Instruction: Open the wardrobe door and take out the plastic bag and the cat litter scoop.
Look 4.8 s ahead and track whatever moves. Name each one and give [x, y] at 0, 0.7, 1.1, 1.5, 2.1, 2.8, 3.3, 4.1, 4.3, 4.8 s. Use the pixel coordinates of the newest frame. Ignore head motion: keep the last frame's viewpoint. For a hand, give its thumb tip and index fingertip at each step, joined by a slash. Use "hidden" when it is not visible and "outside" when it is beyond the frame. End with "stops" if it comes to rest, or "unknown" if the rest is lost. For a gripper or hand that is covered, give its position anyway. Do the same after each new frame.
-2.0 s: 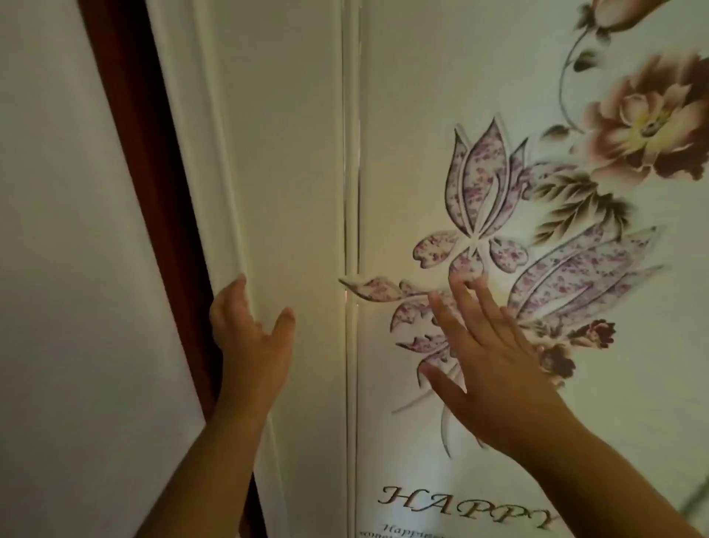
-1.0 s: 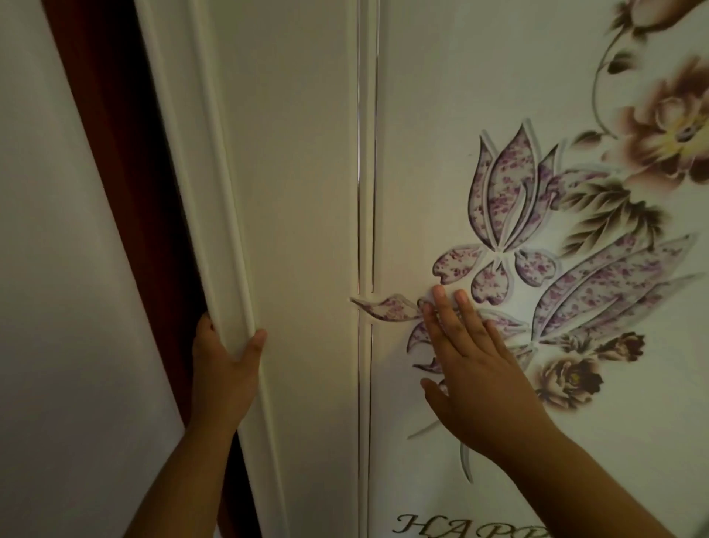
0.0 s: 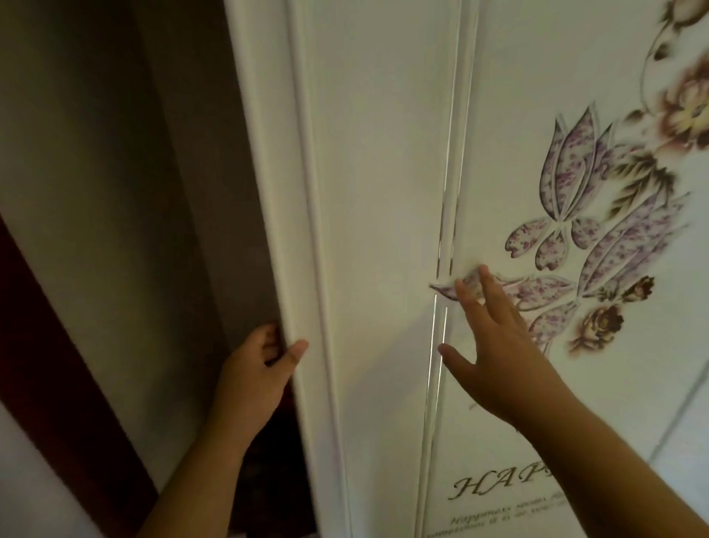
white floral sliding wardrobe door: [548, 277] [539, 294] [535, 298] [542, 300] [565, 282] [560, 282] outside stops
left hand: [307, 344]/[290, 336] [280, 355]/[272, 332] [269, 363]/[261, 341] [264, 368]/[257, 344] [280, 342]/[271, 322] [278, 344]/[267, 322] [201, 395]/[206, 359] [93, 449]/[98, 430] [101, 448]/[107, 432] [142, 434]/[145, 423]
right hand: [438, 345]/[462, 275] [307, 390]/[331, 309] [263, 387]/[309, 318] [235, 381]/[294, 323] [246, 353]/[309, 298] [254, 368]/[306, 305] [234, 386]/[245, 367] [178, 424]/[199, 393] [174, 420]/[192, 388] [168, 413]/[180, 386]

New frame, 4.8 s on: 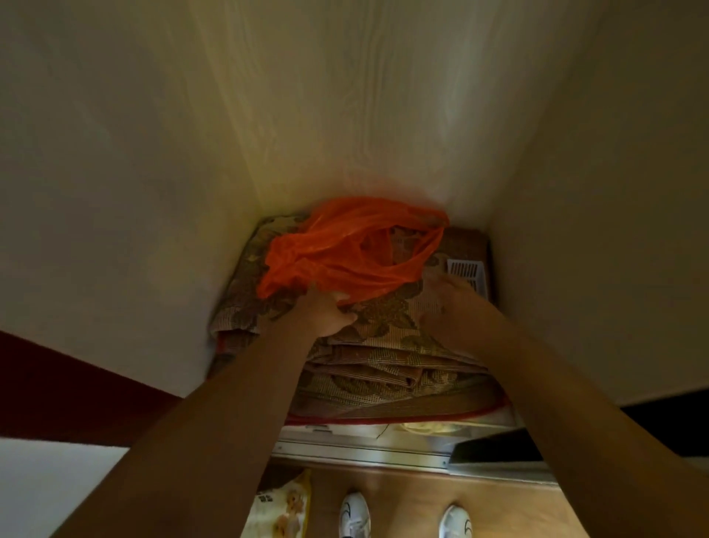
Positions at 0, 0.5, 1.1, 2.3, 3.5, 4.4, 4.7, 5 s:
orange-red plastic bag: [349, 252] [346, 252] [407, 270] [483, 292] [462, 388] [389, 361] [392, 331] [377, 313]
left hand: [359, 314]/[347, 294] [359, 294]/[341, 279] [409, 312]/[424, 299] [412, 245]/[340, 222] [452, 291]/[464, 228] [384, 270]/[370, 264] [395, 295]/[368, 255] [363, 280]/[363, 251]
right hand: [422, 316]/[422, 275] [409, 303]/[413, 282] [448, 235]/[459, 228] [578, 271]/[606, 232] [451, 281]/[452, 267] [469, 289]/[460, 282] [474, 303]/[473, 294] [459, 316]/[460, 309]

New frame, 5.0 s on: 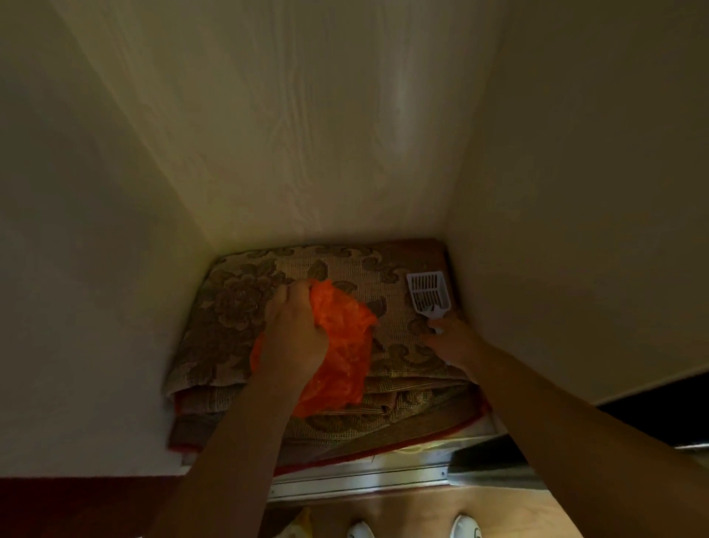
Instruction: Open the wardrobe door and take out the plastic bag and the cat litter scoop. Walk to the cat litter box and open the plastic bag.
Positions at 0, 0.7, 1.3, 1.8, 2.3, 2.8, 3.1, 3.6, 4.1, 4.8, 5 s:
orange-red plastic bag: [336, 349] [334, 359] [333, 352] [366, 328] [490, 415] outside hidden hidden hidden hidden hidden
gray slotted cat litter scoop: [431, 302] [430, 299] [424, 311] [475, 246] [630, 342] outside hidden hidden hidden hidden hidden
left hand: [314, 319]/[311, 288] [313, 329]/[310, 303] [306, 324]/[305, 287] [331, 301]/[337, 237] [451, 379]/[465, 309] outside unknown
right hand: [422, 335]/[423, 327] [399, 356]/[437, 326] [425, 346]/[423, 342] [480, 291]/[479, 295] [614, 390]/[617, 371] outside unknown

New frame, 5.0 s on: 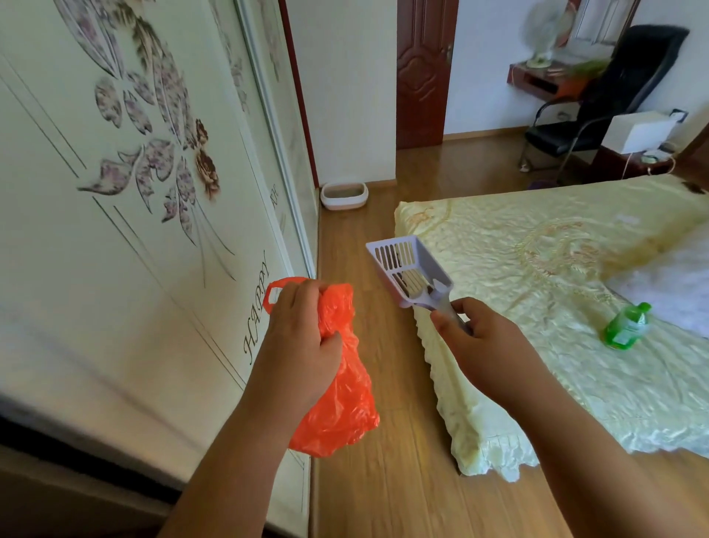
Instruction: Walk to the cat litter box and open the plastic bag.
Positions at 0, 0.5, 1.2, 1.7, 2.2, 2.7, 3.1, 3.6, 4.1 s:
orange-red plastic bag: [342, 377] [384, 362] [379, 284] [337, 235] [346, 205] [370, 182] [372, 169] [343, 150] [334, 146]
gray slotted cat litter scoop: [418, 280] [444, 262] [437, 213] [384, 188] [382, 166] [390, 147] [394, 139] [371, 123] [361, 125]
left hand: [337, 323]/[328, 289] [369, 310]/[360, 278] [365, 244]/[359, 221] [330, 201]/[324, 185] [340, 178]/[335, 162] [360, 160]/[354, 146] [364, 148]/[359, 136] [341, 130]/[337, 121] [330, 129]/[326, 120]
right hand: [435, 309]/[442, 318] [466, 288]/[469, 287] [451, 232]/[458, 234] [395, 202]/[402, 204] [393, 174]/[399, 179] [403, 154]/[404, 157] [405, 144]/[408, 149] [378, 127]/[382, 133] [368, 128]/[373, 133]

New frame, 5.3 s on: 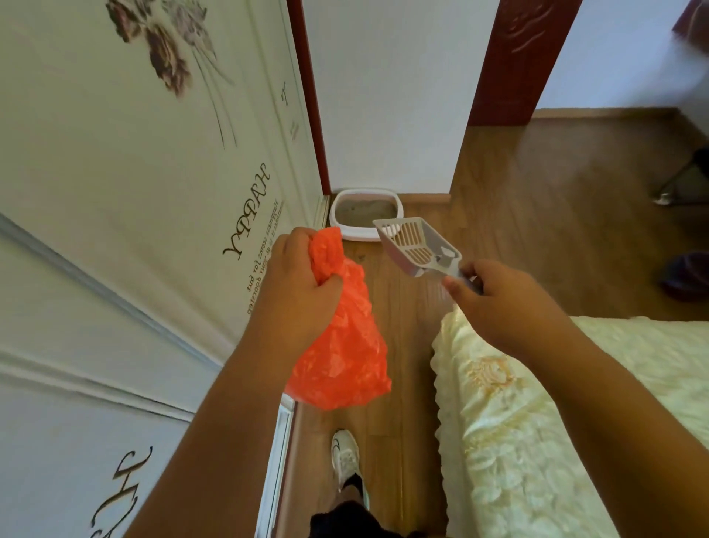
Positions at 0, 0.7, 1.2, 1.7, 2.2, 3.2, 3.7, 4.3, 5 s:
orange-red plastic bag: [343, 331] [302, 199] [333, 136] [358, 110] [349, 92] [352, 64] [347, 66] [346, 100] [368, 160]
gray slotted cat litter scoop: [425, 252] [369, 150] [387, 95] [398, 75] [391, 64] [385, 42] [379, 47] [376, 88] [385, 144]
left hand: [331, 272]/[326, 243] [301, 158]/[299, 137] [333, 97]/[328, 81] [353, 80]/[349, 65] [346, 66]/[345, 53] [351, 42]/[348, 31] [344, 45]/[340, 36] [346, 84]/[344, 77] [364, 150]/[361, 144]
right hand: [445, 276]/[449, 272] [379, 166]/[388, 170] [399, 108]/[402, 116] [412, 83]/[414, 90] [400, 70]/[404, 78] [392, 45]/[397, 55] [386, 49]/[391, 57] [381, 90]/[386, 98] [389, 148]/[392, 153]

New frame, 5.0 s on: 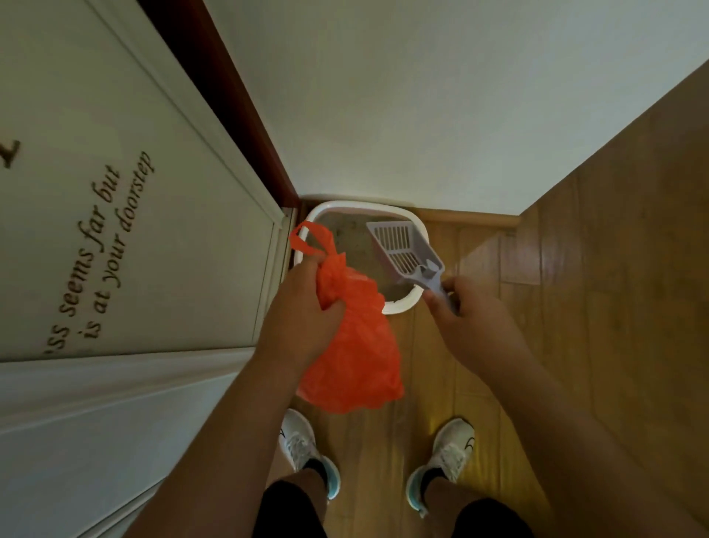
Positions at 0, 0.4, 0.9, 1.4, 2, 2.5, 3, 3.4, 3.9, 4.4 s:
orange-red plastic bag: [354, 338] [360, 331] [363, 325] [379, 309] [383, 292] [374, 308] [362, 301] [362, 304] [365, 304] [379, 312]
gray slotted cat litter scoop: [413, 258] [402, 282] [390, 263] [395, 246] [414, 250] [393, 253] [378, 265] [390, 262] [383, 262] [397, 254]
left hand: [344, 292]/[334, 261] [357, 308]/[349, 281] [370, 294]/[372, 270] [386, 289]/[379, 251] [356, 275]/[362, 246] [365, 264]/[362, 255] [343, 252]/[342, 250] [332, 255]/[331, 246] [346, 262]/[351, 250] [352, 280]/[358, 282]
right hand: [426, 290]/[432, 287] [411, 304]/[413, 304] [400, 282]/[399, 282] [402, 264]/[399, 266] [414, 266]/[423, 259] [400, 270]/[394, 271] [388, 281]/[379, 286] [394, 280]/[397, 277] [389, 277]/[389, 275] [405, 281]/[410, 269]

